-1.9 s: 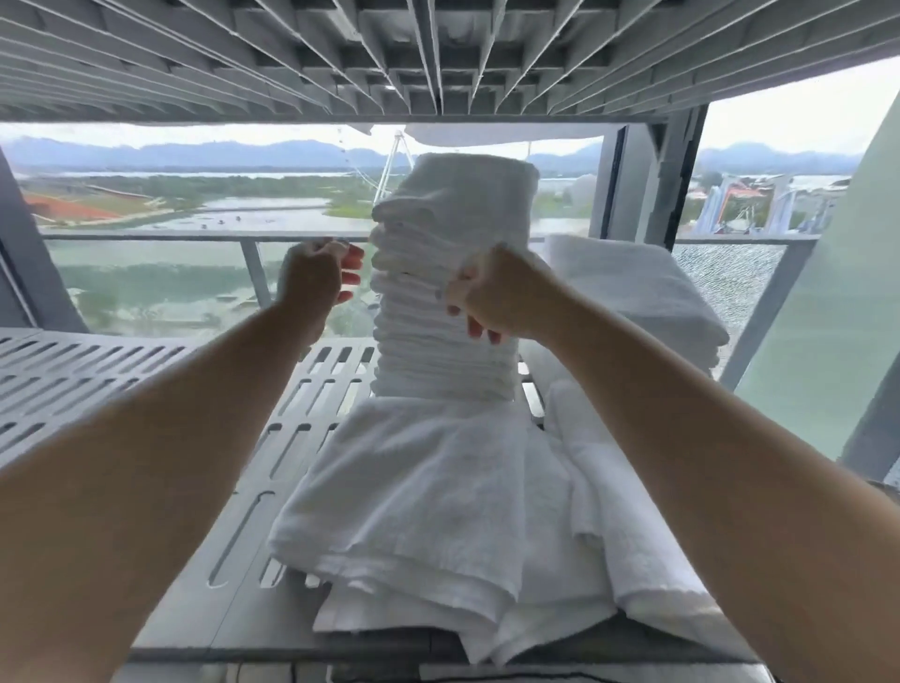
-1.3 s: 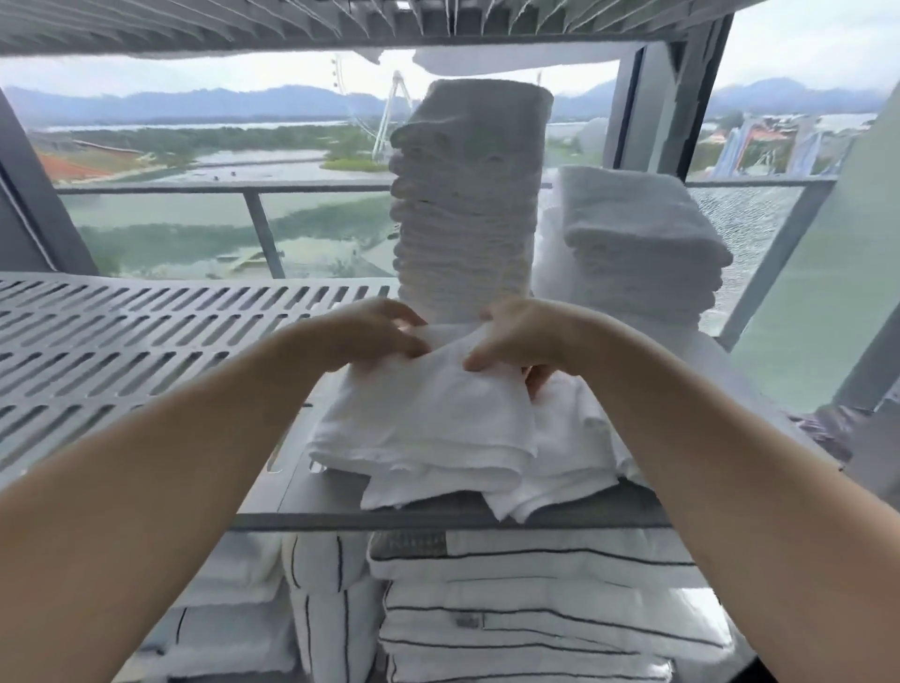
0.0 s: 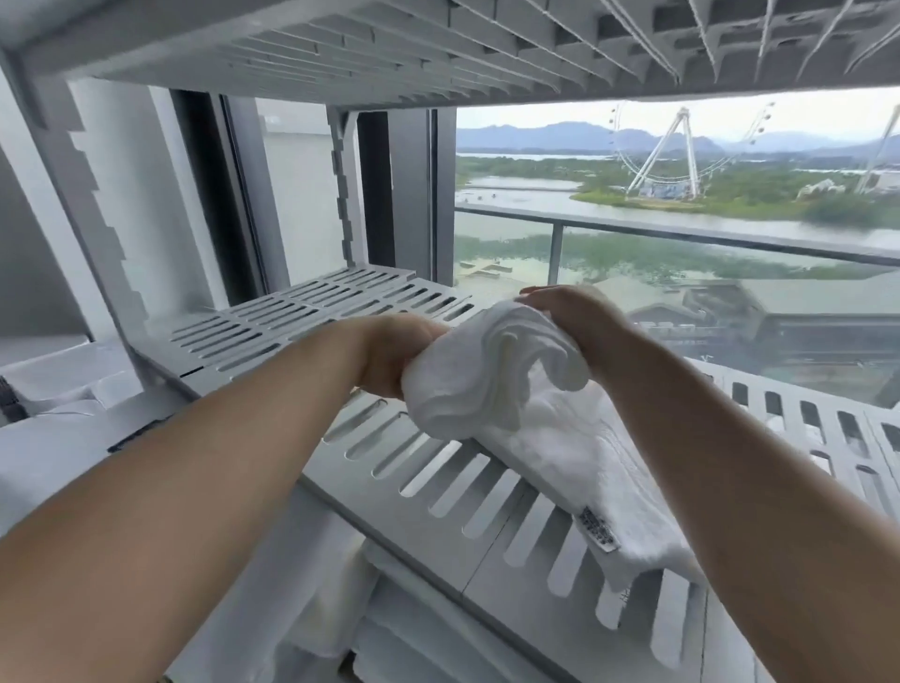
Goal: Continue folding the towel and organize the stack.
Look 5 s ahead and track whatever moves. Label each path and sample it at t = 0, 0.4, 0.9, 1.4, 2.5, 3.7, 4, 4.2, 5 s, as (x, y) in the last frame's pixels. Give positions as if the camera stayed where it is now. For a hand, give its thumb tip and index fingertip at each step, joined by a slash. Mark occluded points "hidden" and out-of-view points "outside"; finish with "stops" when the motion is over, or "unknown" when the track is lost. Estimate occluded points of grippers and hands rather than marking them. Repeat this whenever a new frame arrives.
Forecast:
white towel: (541, 415) (438, 384) (424, 382) (438, 396) (479, 398) (438, 399) (425, 394) (394, 394) (403, 389)
left hand: (459, 363)/(477, 372) (402, 327)/(404, 369) (361, 233)/(374, 272) (372, 390)/(386, 388) (447, 293)/(460, 287) (302, 331)/(297, 343) (308, 336)/(322, 327) (289, 337)/(308, 324) (293, 332)/(283, 349)
right hand: (518, 316)/(514, 319) (435, 305)/(426, 314) (357, 379)/(380, 355) (486, 433)/(499, 411) (605, 359)/(624, 323) (464, 408)/(469, 380) (343, 338)/(342, 302) (358, 330)/(353, 323) (342, 339)/(362, 324)

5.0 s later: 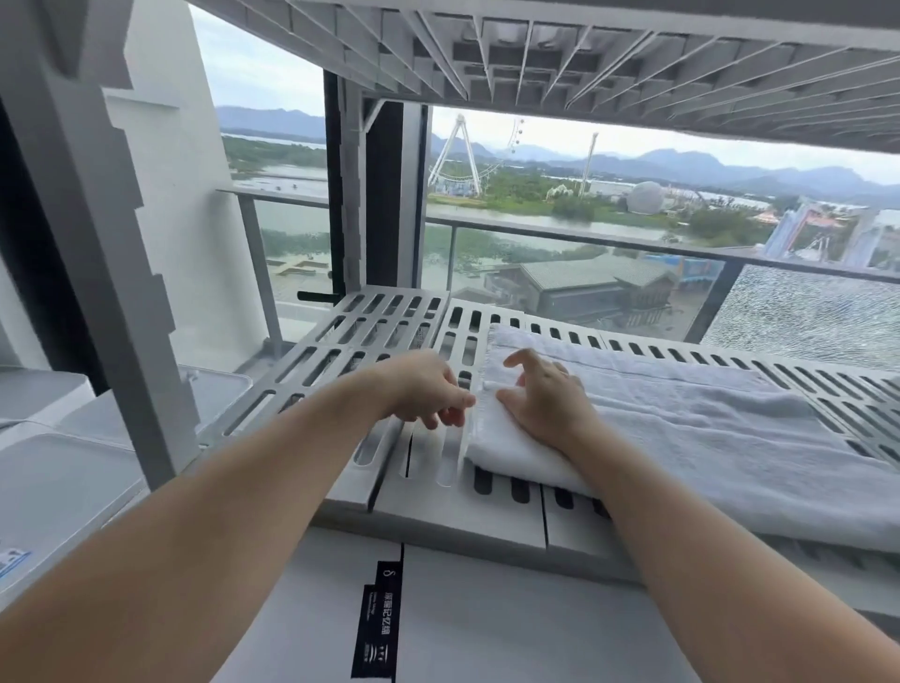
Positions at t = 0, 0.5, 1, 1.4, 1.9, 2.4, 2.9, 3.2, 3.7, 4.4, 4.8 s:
white towel: (668, 437) (670, 436) (634, 425) (723, 438) (719, 435) (656, 436) (634, 435) (622, 437) (624, 438) (621, 439) (666, 430)
left hand: (473, 396)/(459, 420) (613, 389)/(645, 404) (862, 457)/(829, 432) (868, 419)/(862, 424) (858, 449)/(846, 428) (804, 444)/(763, 422) (772, 410)/(761, 404) (734, 401)/(712, 381) (729, 384)/(701, 360) (595, 341)/(585, 339) (620, 320)/(606, 317)
right hand: (500, 390)/(508, 368) (722, 417)/(710, 414) (896, 453)/(870, 447) outside outside (834, 450)/(835, 451) (797, 380)/(811, 398) (780, 394)/(799, 401) (749, 374)/(725, 373) (734, 375)/(724, 368) (807, 362)/(789, 361)

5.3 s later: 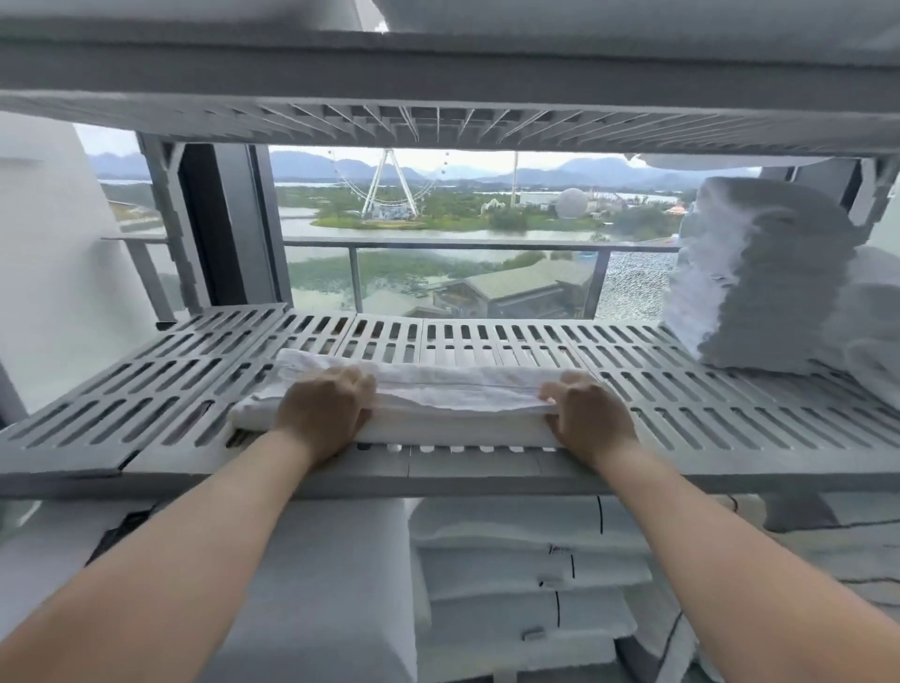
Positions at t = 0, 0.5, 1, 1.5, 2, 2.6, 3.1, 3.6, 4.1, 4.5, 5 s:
white towel: (429, 401) (431, 407) (417, 409) (406, 408) (387, 401) (409, 395) (489, 394) (710, 319) outside outside (830, 248)
left hand: (366, 399)/(361, 389) (418, 384)/(390, 392) (468, 413)/(454, 382) (360, 374)/(349, 377) (236, 325)/(256, 351) (342, 372)/(344, 352) (449, 415)/(472, 367) (702, 340)/(758, 282) outside outside (888, 260)/(860, 262)
right hand: (553, 407)/(542, 398) (591, 393)/(603, 413) (581, 398)/(596, 417) (429, 308)/(455, 271) (249, 401)/(266, 363) (327, 436)/(313, 412) (527, 396)/(528, 394) (828, 346)/(843, 309) outside outside outside

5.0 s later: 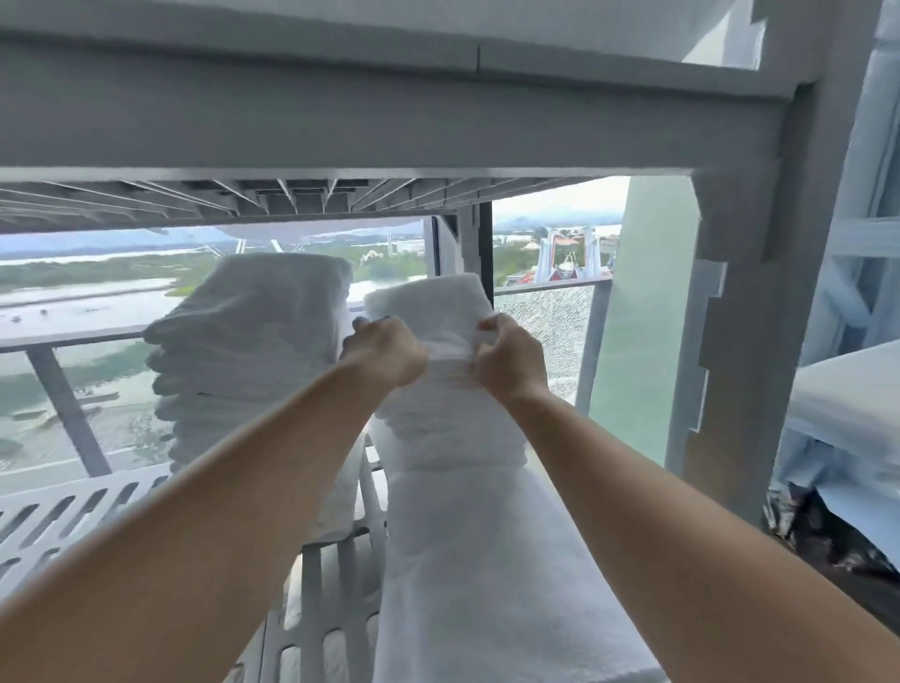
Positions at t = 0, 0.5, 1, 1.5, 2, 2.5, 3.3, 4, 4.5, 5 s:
white towel: (499, 584) (499, 584) (499, 584) (442, 629) outside outside outside outside outside outside
left hand: (400, 357)/(393, 355) (447, 343)/(439, 339) (435, 386)/(437, 361) (374, 577)/(359, 538) (54, 679)/(71, 600) outside outside outside outside outside
right hand: (492, 346)/(481, 328) (493, 349)/(487, 334) (500, 422)/(524, 447) (465, 546)/(496, 518) (228, 635)/(235, 624) outside outside outside outside outside

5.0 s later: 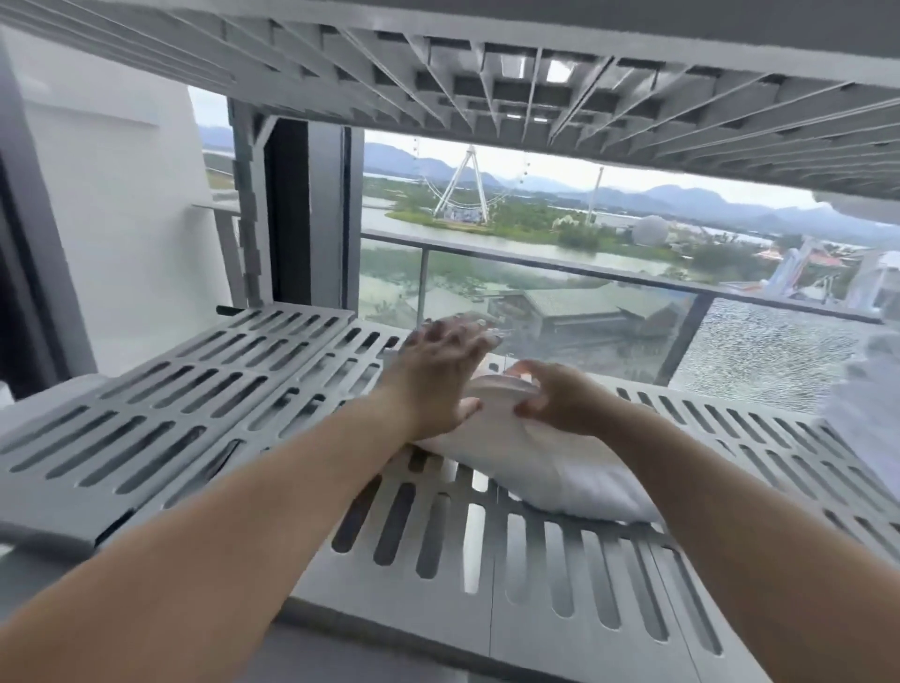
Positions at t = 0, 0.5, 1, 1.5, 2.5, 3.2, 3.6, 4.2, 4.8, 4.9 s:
white towel: (534, 451) (555, 446) (582, 481) (603, 537) (553, 519) (516, 486) (528, 506) (568, 516) (577, 539) (585, 539)
left hand: (482, 400)/(496, 334) (457, 393)/(470, 396) (444, 501)/(456, 514) (400, 597)/(426, 611) (389, 498)/(386, 446) (434, 374)/(429, 339) (374, 406)/(368, 396) (352, 479)/(358, 479) (311, 594)/(324, 579) (294, 617)/(325, 589)
right hand: (519, 414)/(505, 387) (656, 428)/(647, 423) (742, 577)/(724, 564) outside (701, 538)/(667, 498) (587, 399)/(587, 364) (587, 392)/(585, 393) (347, 576)/(377, 564) (410, 679)/(379, 622) (434, 668)/(382, 604)

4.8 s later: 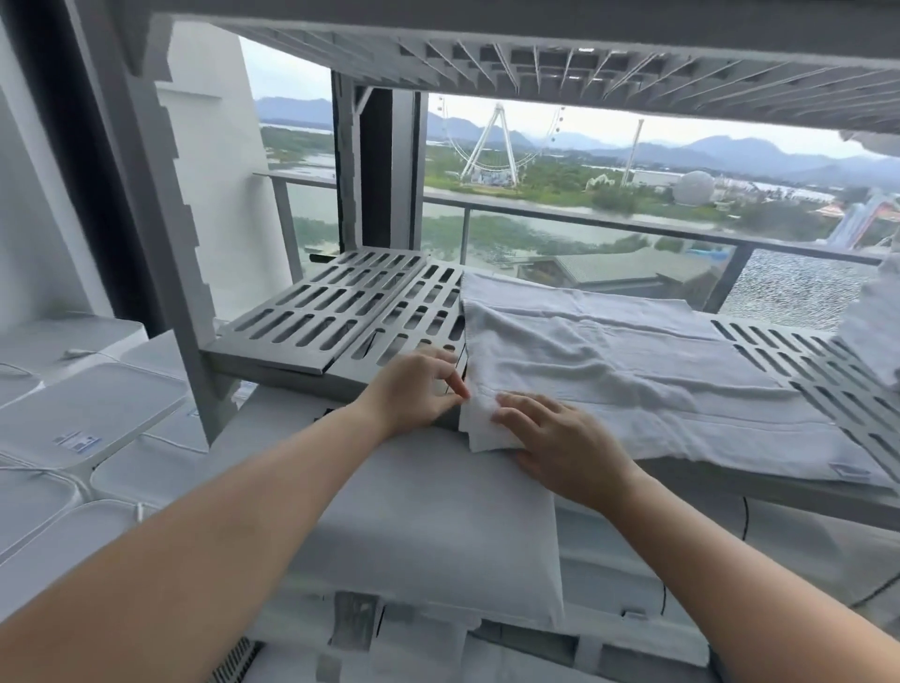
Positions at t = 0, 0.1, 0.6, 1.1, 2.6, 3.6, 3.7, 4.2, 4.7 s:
white towel: (626, 377) (633, 379) (649, 383) (640, 378) (624, 341) (606, 279) (611, 283) (642, 330) (662, 370)
left hand: (459, 398)/(465, 392) (449, 410)/(465, 398) (456, 415)/(462, 413) (450, 416)/(452, 409) (454, 322)/(453, 338) (496, 237)/(501, 247) (490, 249)/(495, 260) (480, 329)/(486, 339) (445, 373)/(449, 377)
right hand: (520, 448)/(500, 415) (533, 446)/(501, 407) (568, 338)/(558, 368) (480, 420)/(466, 393) (820, 398)/(793, 377) (734, 315)/(716, 317) (738, 322)/(721, 328) (788, 387)/(763, 391) (866, 470)/(839, 481)

